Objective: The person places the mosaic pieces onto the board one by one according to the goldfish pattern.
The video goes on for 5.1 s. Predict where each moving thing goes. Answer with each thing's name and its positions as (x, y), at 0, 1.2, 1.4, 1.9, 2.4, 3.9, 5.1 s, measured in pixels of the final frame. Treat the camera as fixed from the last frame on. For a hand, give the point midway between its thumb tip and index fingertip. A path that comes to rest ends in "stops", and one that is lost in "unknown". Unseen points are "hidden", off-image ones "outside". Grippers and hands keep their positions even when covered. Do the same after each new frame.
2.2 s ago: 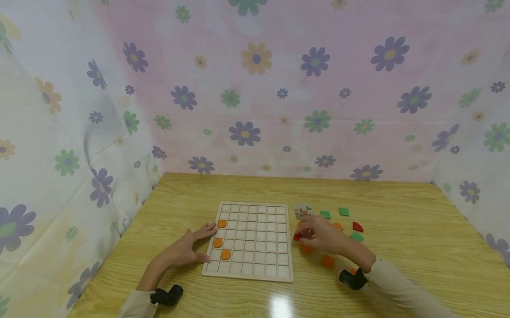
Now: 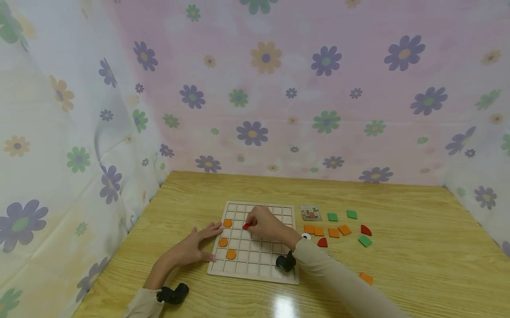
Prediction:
orange square tile: (367, 278) (367, 278) (367, 278) (367, 278) (367, 278) (366, 279) (356, 277)
right hand: (251, 229) (259, 235) (266, 237) (290, 240) (315, 240) (361, 280) (360, 280)

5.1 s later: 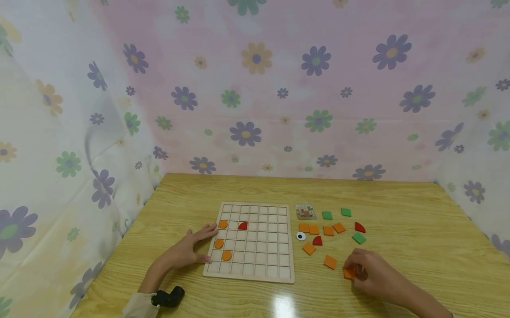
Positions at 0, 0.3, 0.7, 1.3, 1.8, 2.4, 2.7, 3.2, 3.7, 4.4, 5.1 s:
orange square tile: (349, 274) (341, 268) (323, 263) (304, 255) (285, 249) (264, 242) (254, 238) (243, 236) stops
right hand: (353, 277) (347, 272) (330, 265) (310, 258) (289, 251) (266, 245) (257, 240) (247, 239) (245, 237) (256, 241) (281, 240)

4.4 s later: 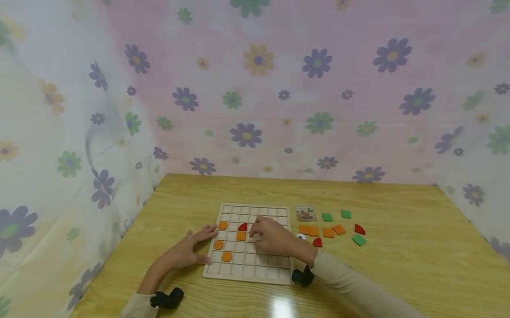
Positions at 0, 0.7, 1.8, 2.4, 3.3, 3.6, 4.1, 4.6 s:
round white eye tile: (301, 237) hidden (305, 237) (307, 239) (295, 241) (286, 242) (273, 245) (263, 247)
right hand: (256, 242) (281, 241) (305, 242) (308, 244) (297, 246) (287, 247) (274, 250) (264, 250)

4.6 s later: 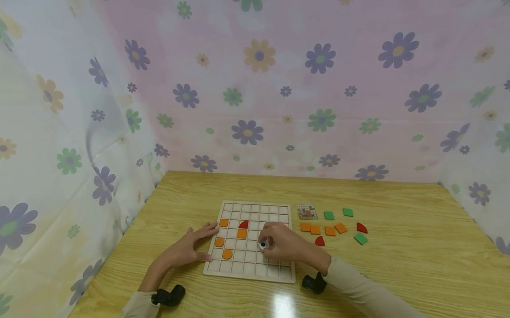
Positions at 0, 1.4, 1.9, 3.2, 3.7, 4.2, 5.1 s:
round white eye tile: (264, 246) (243, 246) stops
right hand: (265, 249) (245, 250) (242, 249) (245, 248) (262, 242) (290, 240) (326, 244)

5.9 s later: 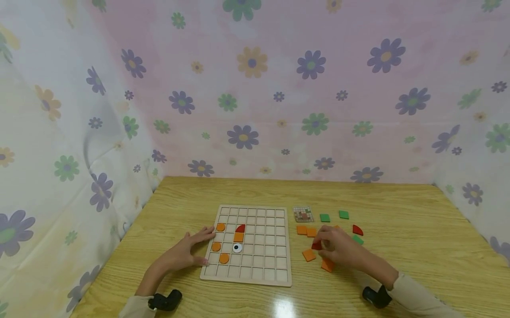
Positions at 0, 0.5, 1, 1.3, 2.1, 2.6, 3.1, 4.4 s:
red quarter-circle tile: (317, 246) (317, 246) (317, 246) (316, 245) (294, 246) (275, 250) (259, 253) (237, 259)
right hand: (321, 251) (321, 249) (319, 251) (321, 250) (299, 250) (279, 254) (263, 257) (240, 263)

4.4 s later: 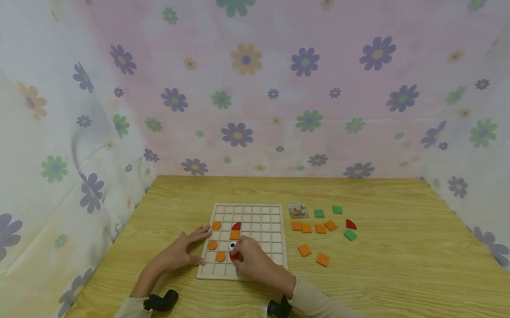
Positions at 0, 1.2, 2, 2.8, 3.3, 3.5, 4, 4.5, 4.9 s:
orange square tile: (323, 260) (323, 260) (323, 260) (323, 260) (322, 260) (323, 260) (321, 259) (310, 258) (296, 257)
right hand: (236, 261) (247, 258) (287, 254) (321, 258) (326, 264) (327, 265) (326, 262) (316, 261) (303, 258)

